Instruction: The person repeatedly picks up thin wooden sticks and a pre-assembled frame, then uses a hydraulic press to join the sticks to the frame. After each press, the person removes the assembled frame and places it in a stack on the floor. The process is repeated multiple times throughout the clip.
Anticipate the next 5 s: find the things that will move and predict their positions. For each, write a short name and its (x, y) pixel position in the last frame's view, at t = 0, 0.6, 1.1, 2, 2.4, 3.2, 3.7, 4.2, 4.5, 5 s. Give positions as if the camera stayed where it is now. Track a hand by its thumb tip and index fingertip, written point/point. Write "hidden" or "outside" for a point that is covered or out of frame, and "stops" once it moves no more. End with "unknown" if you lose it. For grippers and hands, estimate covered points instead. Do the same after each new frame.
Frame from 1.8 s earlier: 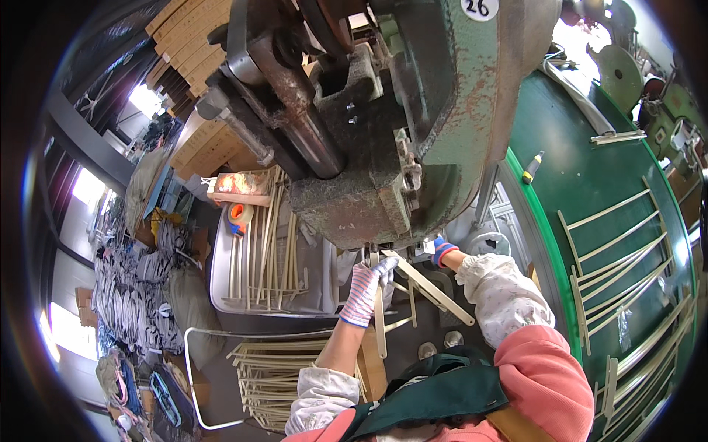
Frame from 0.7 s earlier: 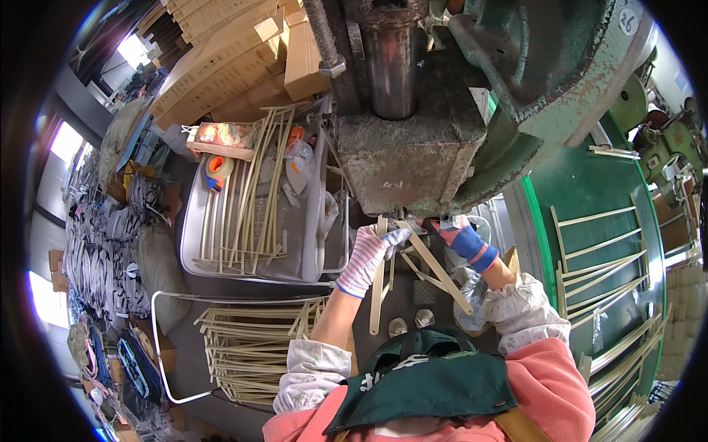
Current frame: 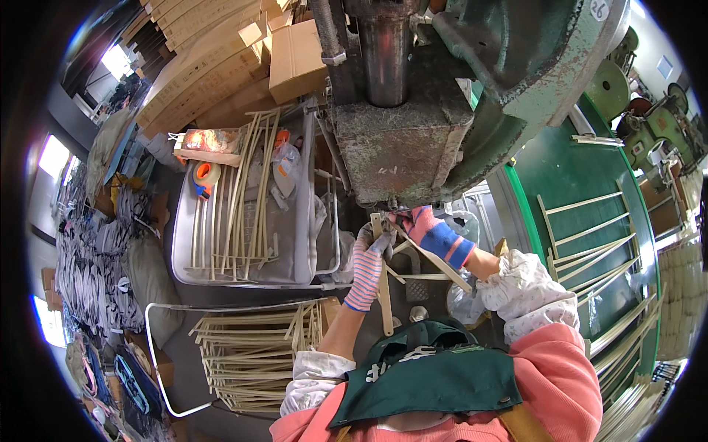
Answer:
cream hinged four-rung frame: (407, 265) (405, 261) (395, 263) (393, 257) (386, 254) (395, 248) (393, 254) (393, 242) (392, 298) (435, 336)
left hand: (388, 234)/(387, 225) (388, 232)/(385, 216) (386, 230)/(391, 224) (385, 232)/(387, 233) (388, 227)/(392, 230) (371, 280)/(375, 289) (351, 262)/(350, 278) (350, 274)/(344, 280) (329, 329)/(309, 313) (437, 405)/(429, 391)
right hand: (401, 221)/(396, 209) (395, 226)/(389, 222) (398, 230)/(387, 225) (394, 226)/(390, 232) (392, 222)/(393, 236) (436, 258)/(435, 252) (442, 245)/(439, 246) (445, 255)/(441, 245) (462, 301)/(465, 285) (508, 263)/(501, 251)

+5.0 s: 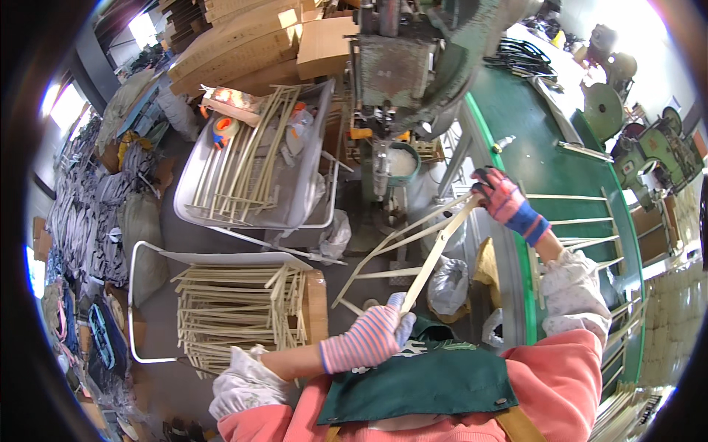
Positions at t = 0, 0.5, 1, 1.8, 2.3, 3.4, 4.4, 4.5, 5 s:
cream hinged four-rung frame: (412, 252) (411, 312) (387, 310) (418, 342) (295, 356) outside outside outside outside
left hand: (409, 320)/(402, 306) (401, 400)/(394, 382) (437, 376)/(426, 355) (272, 287)/(279, 294) (191, 375)/(200, 382) unknown
right hand: (482, 204)/(475, 190) (484, 267)/(489, 258) (409, 243)/(395, 227) (613, 378)/(596, 330) (403, 319)/(353, 318) (262, 367)/(265, 378) outside outside outside

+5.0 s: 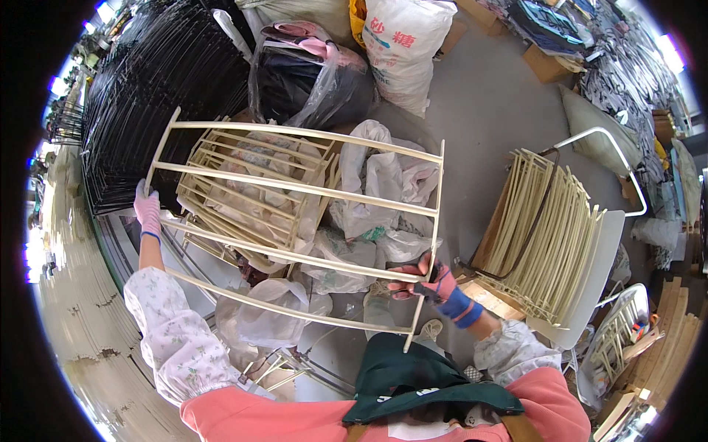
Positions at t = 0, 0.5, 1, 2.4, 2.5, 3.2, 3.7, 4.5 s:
cream hinged four-rung frame: (293, 227) (262, 193) (273, 215) (256, 215) (256, 211) (289, 212) (276, 198) (255, 181)
left hand: (152, 192)/(144, 179) (147, 143)/(127, 137) (256, 286)/(262, 293) (227, 299)/(239, 296) (227, 300)/(238, 296) (332, 286)/(331, 287) (312, 250)/(299, 250) (249, 193)/(249, 196)
right hand: (415, 290)/(423, 272) (367, 286)/(364, 269) (287, 278)/(286, 250) (319, 144)/(317, 152) (319, 143)/(319, 151) (373, 252)/(366, 248) (371, 236)/(371, 238) (308, 201)/(314, 188)

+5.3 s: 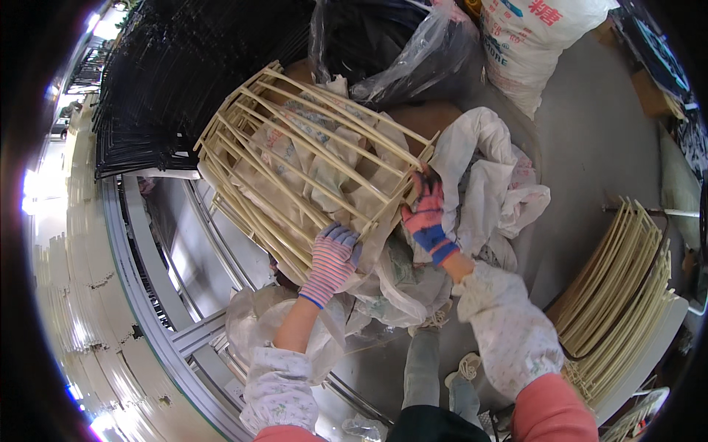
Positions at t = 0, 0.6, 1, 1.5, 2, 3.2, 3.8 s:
left hand: (362, 248)/(357, 233) (482, 251)/(485, 238) (591, 433)/(596, 428) outside outside unknown
right hand: (399, 208)/(407, 171) (513, 385)/(513, 377) outside outside unknown

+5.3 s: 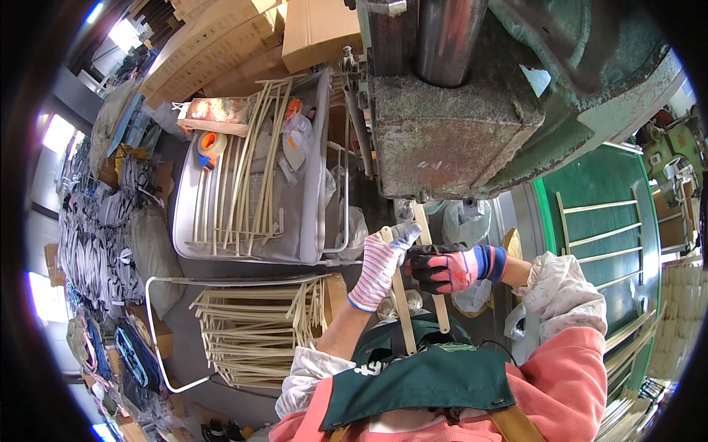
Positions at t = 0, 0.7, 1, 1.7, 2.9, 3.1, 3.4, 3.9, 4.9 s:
cream two-rung half frame: (398, 293) (415, 281) (413, 286) (387, 302) (316, 346) (348, 386) (357, 385) (389, 282) (377, 258)
cream two-rung half frame: (433, 271) (441, 265) (446, 257) (446, 257) (446, 257) (446, 257) (446, 257) (444, 244) (447, 260)
left hand: (415, 232)/(414, 236) (416, 221)/(413, 233) (412, 224)/(410, 233) (373, 236)/(384, 236) (224, 415)/(219, 406) (292, 390)/(291, 354) (399, 364)/(408, 346) (404, 232)/(409, 246) (408, 222)/(405, 228)
right hand: (440, 286)/(426, 284) (444, 210)/(432, 200) (424, 202)/(414, 195) (421, 199)/(412, 195) (410, 273)/(409, 277) (386, 355)/(383, 346) (405, 361)/(390, 348) (436, 225)/(420, 208) (434, 235)/(412, 201)

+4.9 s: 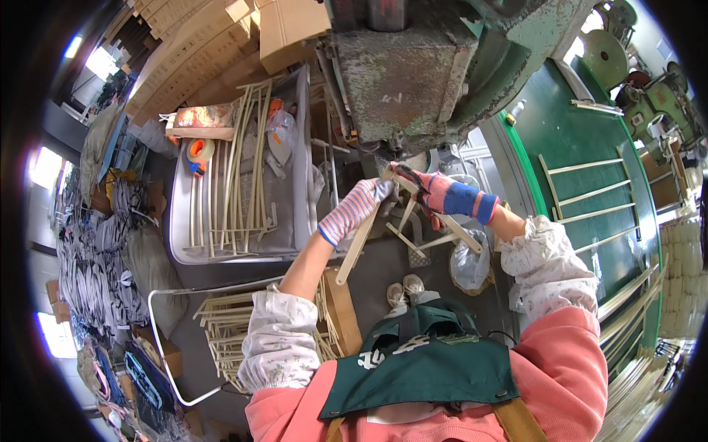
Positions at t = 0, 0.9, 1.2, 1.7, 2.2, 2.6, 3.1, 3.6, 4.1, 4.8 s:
cream two-rung half frame: (367, 227) (364, 208) (361, 208) (302, 277) (405, 275) (395, 278) (393, 236) (391, 238) (393, 240) (388, 236)
cream two-rung half frame: (434, 215) (418, 206) (415, 209) (312, 235) (421, 248) (444, 222) (430, 209) stops
left hand: (393, 188)/(391, 196) (355, 208)/(354, 222) (357, 215)/(347, 220) (139, 246)/(151, 250) (320, 317)/(315, 313) (416, 234)/(425, 241) (399, 178)/(400, 185) (397, 186)/(395, 198) (388, 196)/(391, 199) (386, 194)/(392, 187)
right hand: (420, 198)/(394, 168) (433, 200)/(431, 203) (431, 212)/(426, 217) (495, 218)/(493, 206) (517, 194)/(507, 182) (444, 206)/(435, 196) (419, 196)/(410, 180) (401, 170)/(404, 168) (407, 172)/(410, 169) (414, 167)/(411, 166)

